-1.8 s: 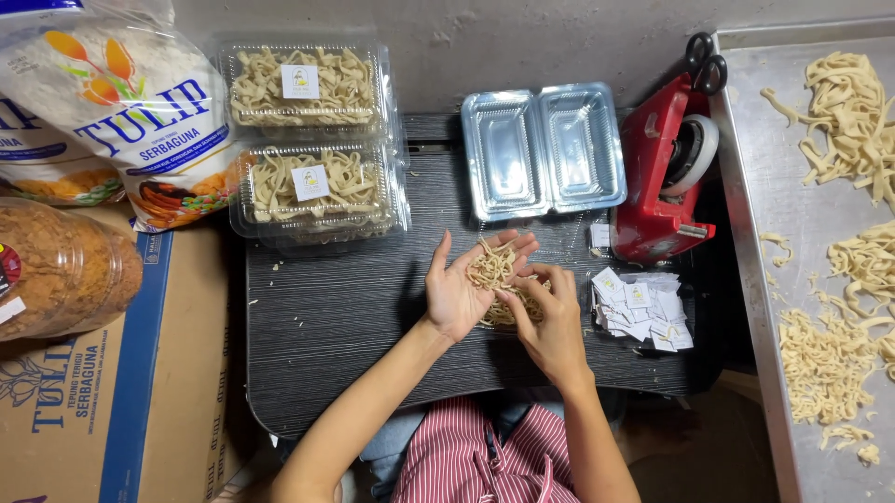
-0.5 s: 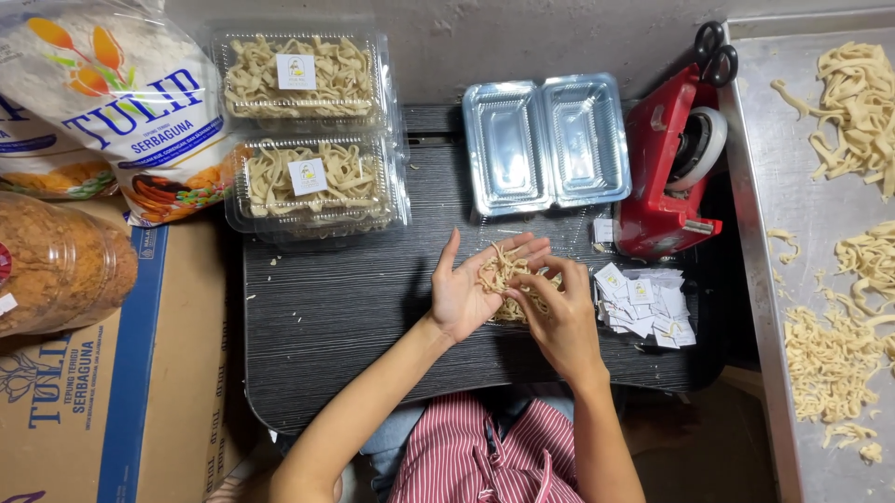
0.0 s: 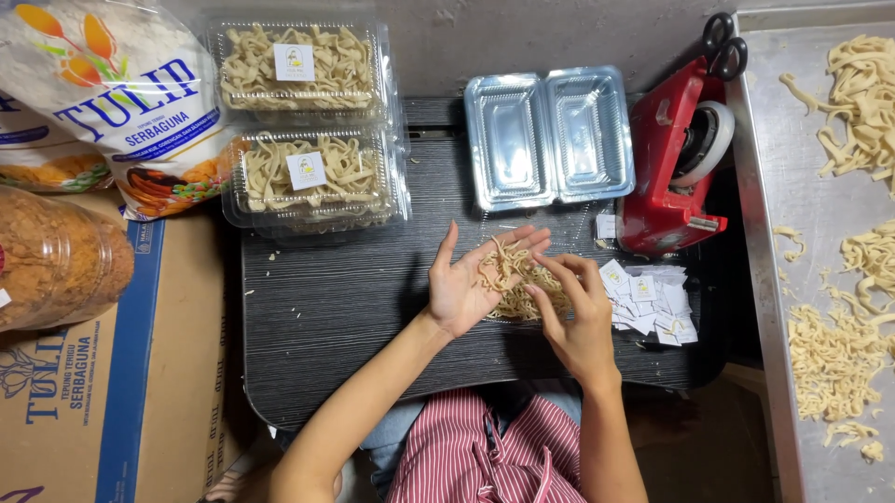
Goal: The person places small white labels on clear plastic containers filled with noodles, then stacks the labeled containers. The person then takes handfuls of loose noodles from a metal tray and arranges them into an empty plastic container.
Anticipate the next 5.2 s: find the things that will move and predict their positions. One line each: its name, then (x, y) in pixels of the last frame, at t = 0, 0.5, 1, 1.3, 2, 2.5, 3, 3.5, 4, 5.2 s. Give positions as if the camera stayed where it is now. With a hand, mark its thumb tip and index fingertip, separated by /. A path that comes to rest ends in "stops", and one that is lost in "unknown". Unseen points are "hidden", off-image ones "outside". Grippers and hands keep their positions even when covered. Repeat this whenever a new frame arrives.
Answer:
handful of thin noodles: (505, 265) (496, 263) (502, 271) (500, 273) (514, 292) (541, 292) (518, 291) (492, 284) stops
handful of thin noodles: hidden hidden hidden hidden hidden hidden hidden (864, 336) (840, 350) (626, 293)
left hand: (448, 222)/(532, 226) (443, 218)/(527, 223) (446, 222)/(533, 224) (444, 219)/(530, 220) (489, 255)/(535, 232) (520, 301)/(537, 281) (514, 313)/(504, 292) (794, 351)/(814, 319) (798, 356)/(829, 345) (640, 312)/(652, 289)
right hand: (531, 282)/(536, 262) (539, 285)/(541, 273) (514, 284)/(515, 268) (550, 279)/(548, 271) (559, 288)/(552, 276) (566, 315)/(534, 300) (573, 319)/(542, 298) outside outside (676, 306)/(641, 267)

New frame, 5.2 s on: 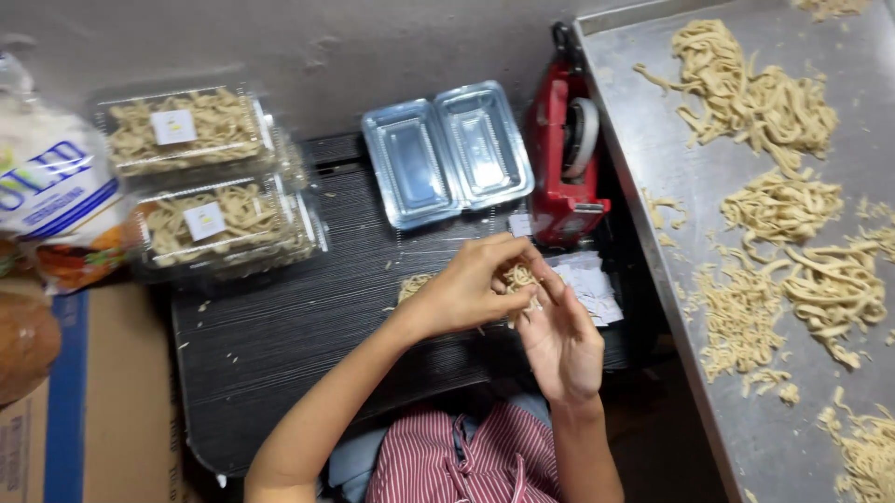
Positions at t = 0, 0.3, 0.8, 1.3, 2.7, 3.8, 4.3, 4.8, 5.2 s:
handful of thin noodles: (519, 281) (450, 293) (440, 298) (447, 294) (425, 297) hidden hidden hidden hidden
handful of thin noodles: hidden hidden hidden hidden hidden (743, 304) (743, 304) (757, 306) (768, 318)
left hand: (531, 296)/(539, 273) (452, 290)/(450, 273) (426, 302)/(431, 290) (433, 312)/(439, 299) (411, 289)/(418, 285) (483, 280)/(482, 272) (763, 164)/(740, 139) (694, 334)/(741, 273) (713, 334)/(736, 313)
right hand: (568, 285)/(536, 255) (462, 283)/(452, 259) (453, 302)/(445, 291) (463, 296)/(451, 290) (445, 297)/(446, 294) (482, 288)/(497, 252) (543, 303)/(553, 278) (765, 361)/(789, 336) (774, 355)/(817, 329)

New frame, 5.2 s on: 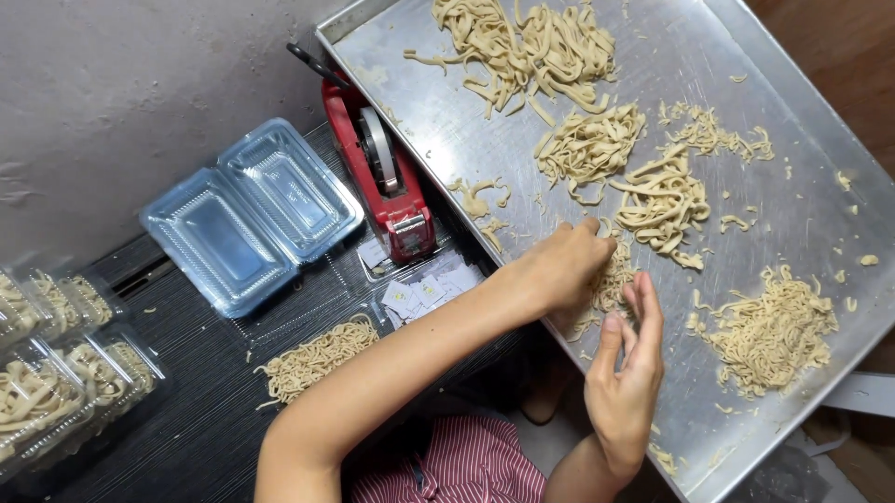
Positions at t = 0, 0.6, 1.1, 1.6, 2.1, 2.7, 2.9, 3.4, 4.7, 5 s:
handful of thin noodles: (610, 274) (619, 272) (583, 281) (352, 357) (268, 403) (280, 407) (302, 386) hidden hidden hidden
left hand: (580, 297)/(593, 268) (615, 275)/(629, 258) (557, 240)/(577, 217) (261, 335)/(337, 314) (311, 377)/(303, 344) (301, 391)/(307, 364) (320, 388)/(318, 367) (313, 404)/(306, 401) (370, 377)/(361, 358) (518, 305)/(491, 257)
right hand: (616, 320)/(643, 278) (664, 307)/(636, 268) (615, 280)/(601, 242) (390, 321)/(361, 306) (296, 372)/(271, 345) (320, 368)/(287, 359) (333, 383)/(320, 365) (372, 365)/(358, 364) (498, 338)/(495, 336) (625, 341)/(636, 347)

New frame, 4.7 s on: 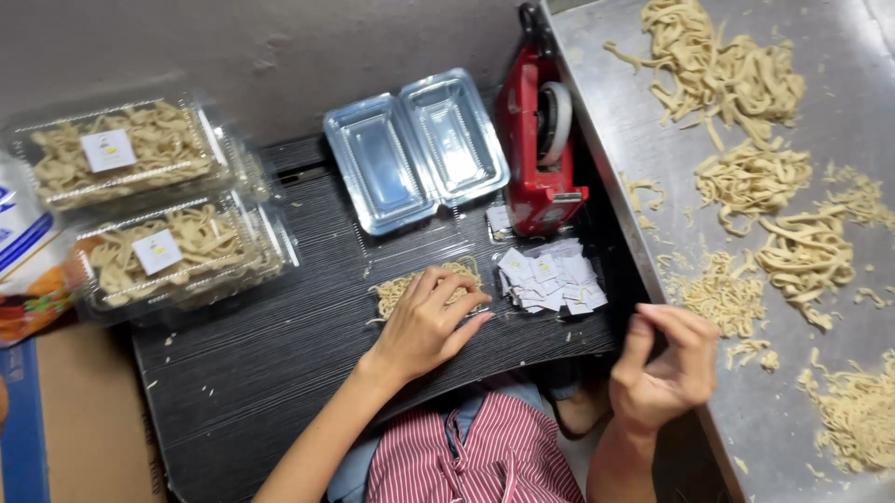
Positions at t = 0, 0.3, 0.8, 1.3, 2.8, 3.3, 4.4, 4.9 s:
handful of thin noodles: (723, 295) (723, 295) (723, 295) (741, 301) (743, 312) (722, 326) (688, 291) (691, 287)
left hand: (490, 317)/(485, 298) (662, 291)/(647, 241) (733, 288)/(698, 274) (764, 309)/(735, 281) (778, 363)/(760, 307) (752, 339)/(731, 317) (718, 274)/(705, 264) (707, 269)/(699, 262)
right hand: (643, 312)/(643, 310) (773, 351)/(785, 359) (814, 393)/(827, 414) (816, 397)/(836, 423) (835, 420)/(862, 448) (844, 436)/(861, 442) (670, 328)/(674, 307) (684, 310)/(690, 307)

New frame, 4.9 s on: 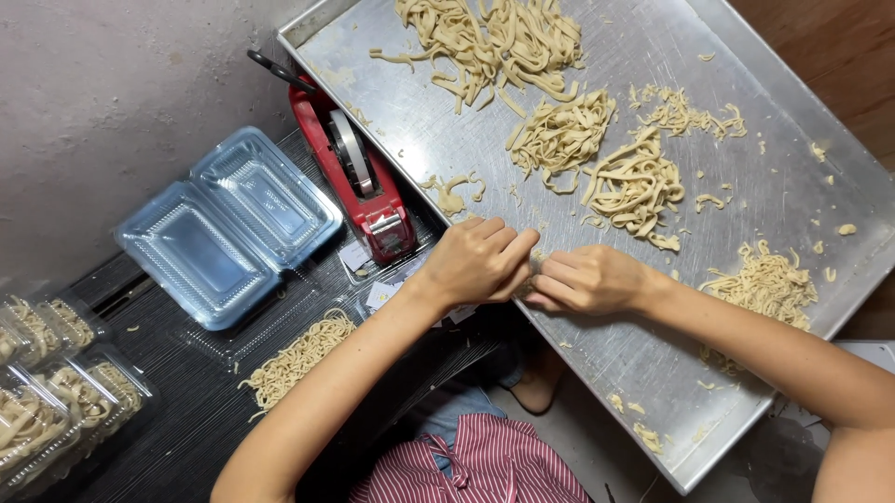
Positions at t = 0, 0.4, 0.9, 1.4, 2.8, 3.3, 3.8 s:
handful of thin noodles: (534, 268) (596, 221) (453, 250) (263, 396) (293, 375) (294, 374) (284, 380)
left hand: (526, 255)/(520, 249) (520, 199)/(548, 198) (442, 232)/(476, 225) (272, 341)/(278, 359) (298, 404)/(294, 392) (306, 418)/(290, 372) (264, 439)/(267, 396)
right hand: (532, 295)/(542, 286) (587, 171)/(590, 216) (423, 226)/(446, 275) (235, 421)/(257, 403) (330, 362)/(315, 364) (368, 399)/(363, 394) (379, 394)/(371, 394)

